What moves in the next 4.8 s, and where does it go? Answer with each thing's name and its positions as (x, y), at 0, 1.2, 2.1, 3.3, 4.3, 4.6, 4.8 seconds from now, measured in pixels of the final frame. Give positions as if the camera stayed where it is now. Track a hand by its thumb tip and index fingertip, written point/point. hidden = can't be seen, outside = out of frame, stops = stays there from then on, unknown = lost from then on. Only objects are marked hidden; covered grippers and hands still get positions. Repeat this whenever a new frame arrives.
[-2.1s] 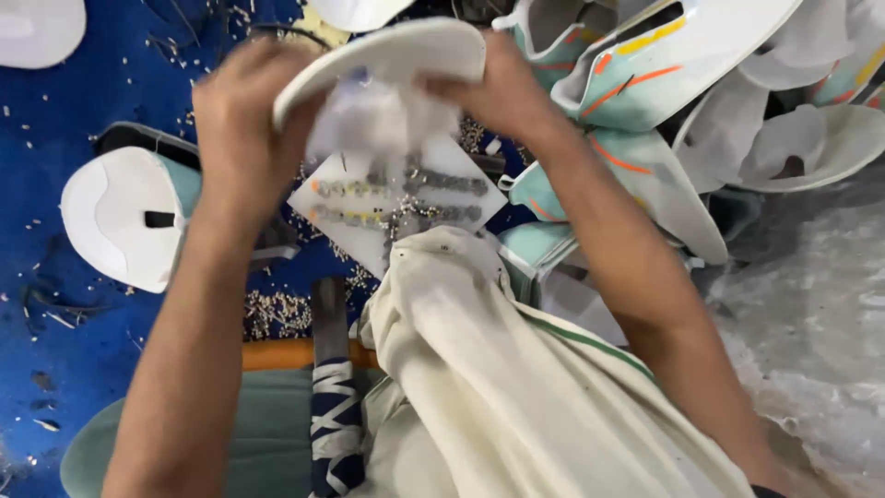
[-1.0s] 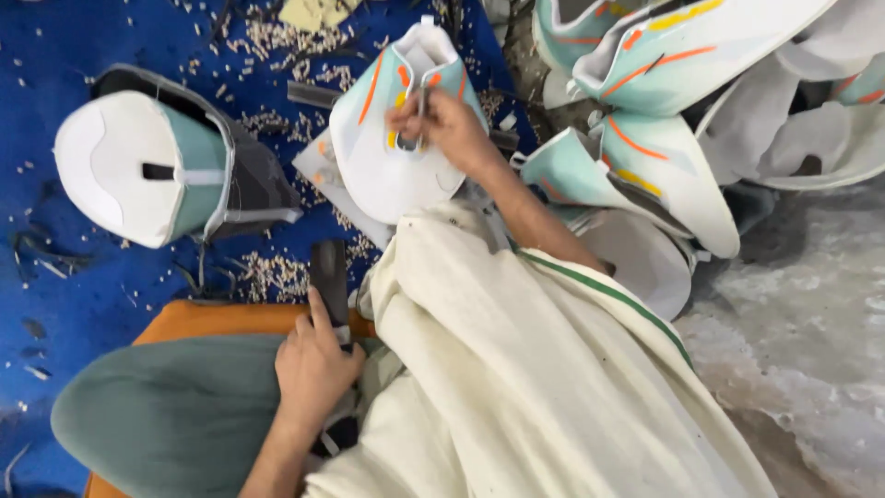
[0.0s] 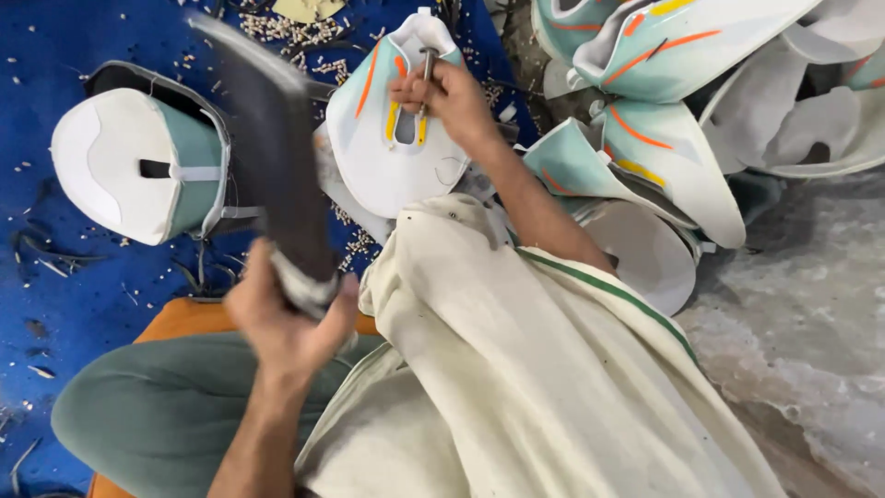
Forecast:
metal striking bar with wrapped handle: (283, 208) (279, 301) (352, 149) (351, 200) (369, 171) (221, 301) (373, 177)
small metal hole punch: (427, 69) (430, 73) (456, 51) (396, 106) (405, 71) (408, 61) (407, 58)
left hand: (352, 271)/(311, 251) (383, 252)/(347, 233) (380, 235)/(342, 206) (367, 249)/(338, 234) (371, 230)/(337, 204) (374, 232)/(333, 199) (375, 225)/(338, 194)
right hand: (426, 67)/(420, 73) (424, 68)/(422, 74) (463, 23)/(447, 35) (389, 126)/(378, 114) (394, 98)/(389, 88) (399, 56)/(395, 62) (395, 86)/(392, 78)

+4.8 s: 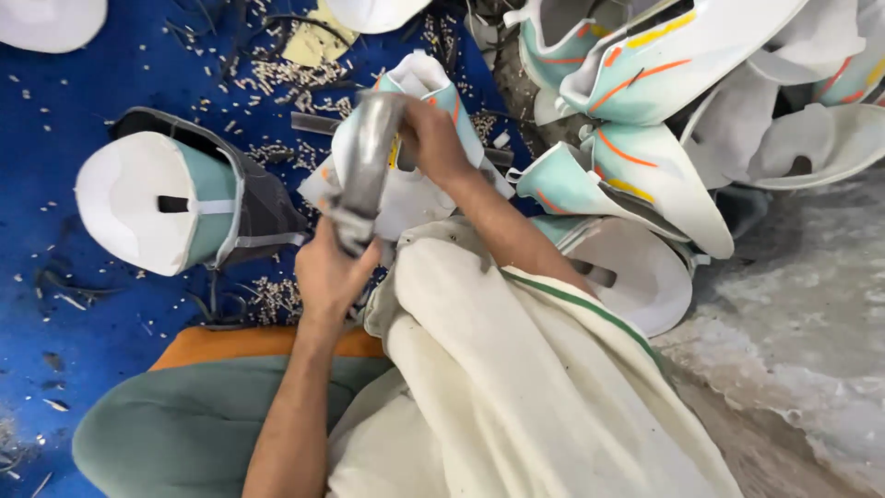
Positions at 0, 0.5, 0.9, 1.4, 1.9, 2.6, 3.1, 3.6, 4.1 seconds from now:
white and teal shoe upper: hidden hidden hidden outside outside (398, 3) (394, 138) stops
metal striking bar with wrapped handle: (359, 194) (362, 173) (245, 294) (337, 324) (337, 324) (337, 324) (337, 324) (337, 324) (320, 348)
small metal hole punch: (399, 71) (397, 63) (394, 55) (497, 85) hidden hidden hidden (467, 127) (411, 122)
left hand: (373, 237)/(336, 208) (371, 226)/(339, 198) (363, 221)/(316, 205) (353, 216)/(312, 176) (247, 189)/(232, 182) (322, 7)/outside (378, 230)/(401, 178) (363, 359)/(326, 303) (349, 386)/(298, 320)
right hand: (387, 100)/(385, 91) (388, 85)/(388, 78) (387, 62)/(385, 60) (482, 93)/(471, 81) outside (450, 25)/outside (456, 195)/(431, 161) (448, 146)/(441, 132) (400, 129)/(397, 124)

